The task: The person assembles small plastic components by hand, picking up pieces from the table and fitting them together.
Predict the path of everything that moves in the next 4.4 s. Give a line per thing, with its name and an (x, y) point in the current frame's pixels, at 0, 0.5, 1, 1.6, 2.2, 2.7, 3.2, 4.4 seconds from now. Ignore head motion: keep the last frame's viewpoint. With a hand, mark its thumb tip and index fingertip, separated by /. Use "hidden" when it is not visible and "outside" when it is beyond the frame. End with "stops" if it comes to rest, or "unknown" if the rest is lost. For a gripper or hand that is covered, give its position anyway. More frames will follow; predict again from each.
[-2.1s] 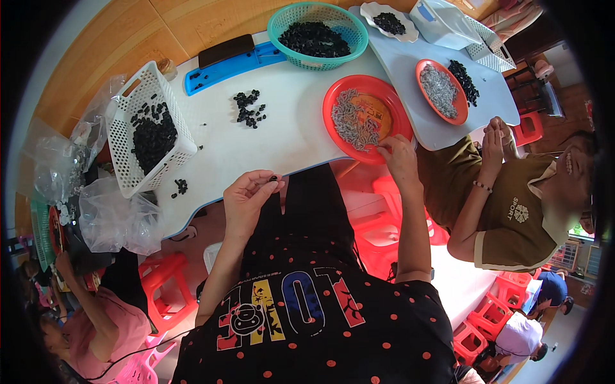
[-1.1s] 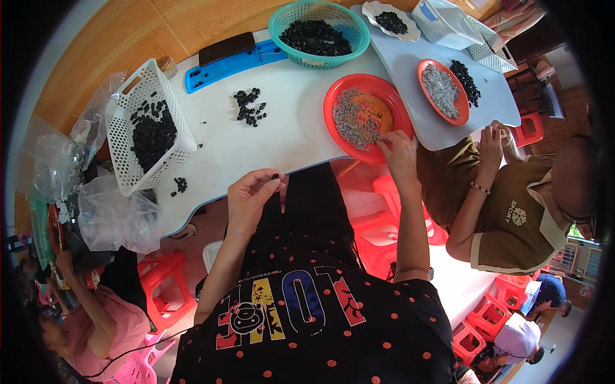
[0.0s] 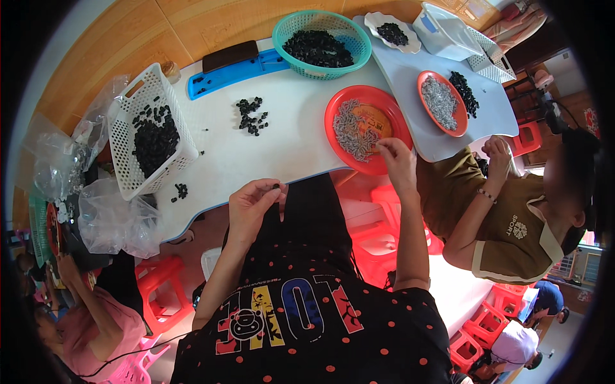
small black plastic housing: (276, 186) (299, 178) (369, 145) (379, 146) (361, 145) hidden hidden (343, 142)
left hand: (277, 192)/(279, 183) (295, 185)/(298, 174) (365, 152)/(368, 143) (377, 151)/(380, 148) (367, 150)/(367, 148) (368, 148)/(368, 150) (377, 136)/(374, 145) (342, 143)/(347, 138)
right hand: (382, 148)/(379, 143) (386, 140)/(382, 136) (381, 146)/(378, 137) (388, 148)/(389, 139) (371, 152)/(373, 147) (369, 149)/(373, 146) (377, 141)/(381, 138) (382, 154)/(384, 151)

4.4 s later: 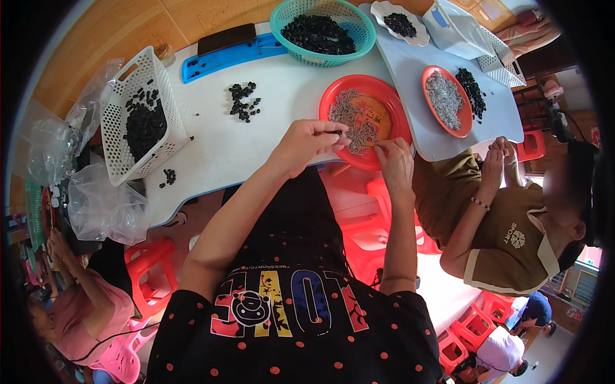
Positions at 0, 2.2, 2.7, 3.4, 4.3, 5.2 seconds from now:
small black plastic housing: (338, 133) (230, 167) (229, 167) (229, 170) (225, 171) (232, 172)
small black plastic plunger: hidden (266, 131) (248, 153) (238, 165) (234, 170) (236, 172)
left hand: (337, 134)/(343, 129) (226, 174)/(230, 164) (226, 176)/(226, 163) (223, 177)/(225, 164) (218, 173)/(219, 164) (227, 176)/(225, 170)
right hand: (379, 148)/(382, 145) (273, 132)/(262, 127) (252, 158)/(245, 148) (243, 161)/(235, 156) (238, 171)/(235, 164) (239, 178)/(239, 174)

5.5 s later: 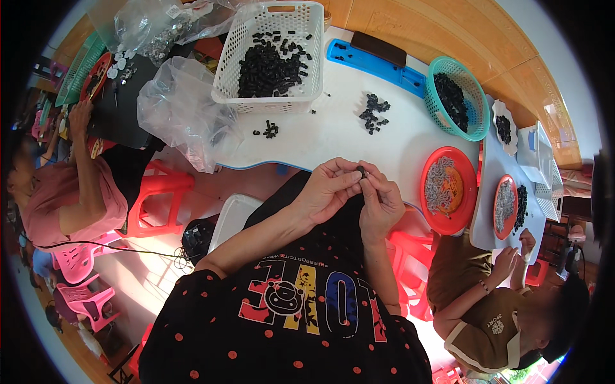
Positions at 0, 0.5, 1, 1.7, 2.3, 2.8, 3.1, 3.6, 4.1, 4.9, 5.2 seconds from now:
small black plastic housing: (360, 172) (364, 171) (361, 167) (363, 173) (352, 179) (348, 176) (349, 176) (352, 180) (352, 182) (352, 176) (360, 182)
small black plastic plunger: (363, 175) (367, 174) (367, 175) (366, 177) hidden hidden hidden (354, 183) (355, 185) (361, 184) (363, 184)
right hand: (361, 181)/(366, 178) (367, 179)/(371, 172) (364, 176)/(365, 166) (364, 185)/(372, 181) (355, 191)/(359, 181) (350, 186)/(351, 179) (349, 186)/(353, 178) (355, 189)/(361, 185) (356, 188)/(359, 178) (359, 181)/(356, 171) (367, 185)/(363, 175)

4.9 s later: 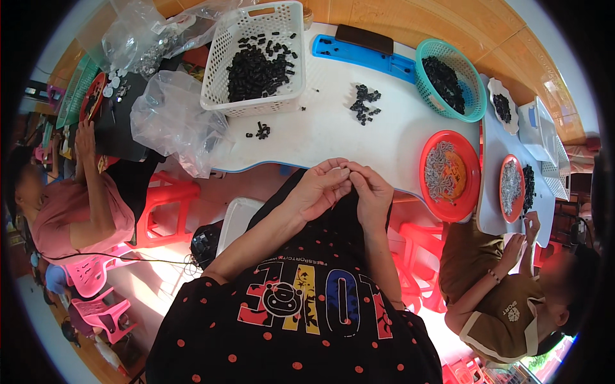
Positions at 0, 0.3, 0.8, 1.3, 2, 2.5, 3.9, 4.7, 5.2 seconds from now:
small black plastic housing: (346, 169) (354, 174) (353, 173) (352, 168) (351, 168) (342, 175) (352, 180) (352, 190) (360, 182)
left hand: (342, 169)/(346, 161) (346, 172)/(349, 167) (344, 172)/(348, 167) (344, 168)/(347, 164) (344, 170)/(348, 165) (339, 174)/(342, 169) (346, 179)/(350, 175) (351, 192)/(357, 186) (350, 179)/(355, 173)
right hand: (352, 173)/(349, 163) (361, 176)/(356, 167) (358, 179)/(361, 171) (366, 177)/(364, 171) (357, 174)/(359, 168) (349, 181)/(346, 170) (356, 186)/(359, 172) (351, 206)/(359, 180) (360, 196)/(372, 186)

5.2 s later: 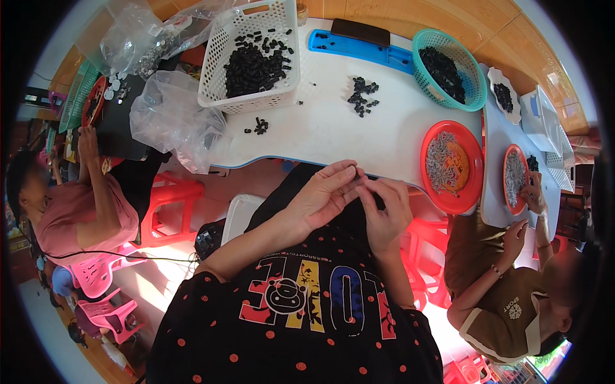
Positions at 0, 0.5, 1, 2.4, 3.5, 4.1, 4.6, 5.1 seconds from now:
small black plastic housing: (357, 173) (352, 167) (347, 164) (345, 165) (338, 175) stops
small black plastic plunger: hidden hidden (349, 167) (348, 168) hidden hidden (340, 178) (338, 178)
left hand: (347, 170)/(353, 164) (343, 166)/(349, 159) (335, 158)/(345, 159) (336, 166)/(341, 157) (336, 172)/(340, 164) (331, 176)/(339, 166) (335, 174)/(343, 168) (331, 175)/(333, 168)
right hand: (359, 187)/(370, 176) (358, 172)/(359, 167) (354, 171)/(353, 167) (355, 170)/(352, 162) (343, 183)/(342, 177) (335, 186)/(339, 180) (335, 183)/(342, 174) (340, 182)/(346, 175)

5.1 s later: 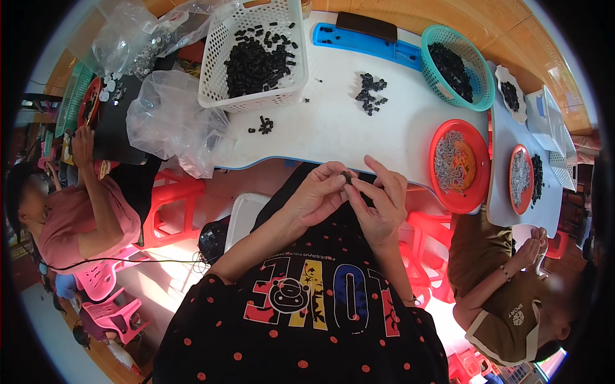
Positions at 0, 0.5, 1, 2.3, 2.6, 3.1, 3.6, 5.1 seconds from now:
small black plastic housing: (347, 179) (348, 179) (347, 178) (345, 184) (342, 193) (336, 192) hidden (347, 183)
small black plastic plunger: (349, 181) (350, 182) (350, 181) (346, 186) (344, 195) hidden hidden (348, 186)
left hand: (341, 178)/(343, 171) (340, 178)/(343, 172) (341, 179)/(342, 171) (338, 185)/(343, 177) (336, 191)/(344, 175) (333, 188)/(338, 178) (339, 196)/(344, 181) (339, 186)/(354, 185)
right hand: (350, 186)/(358, 179) (346, 190)/(355, 179) (351, 186)/(360, 180) (343, 191)/(352, 176) (336, 205)/(340, 182) (332, 199)/(334, 183) (342, 205)/(342, 165) (346, 191)/(350, 178)

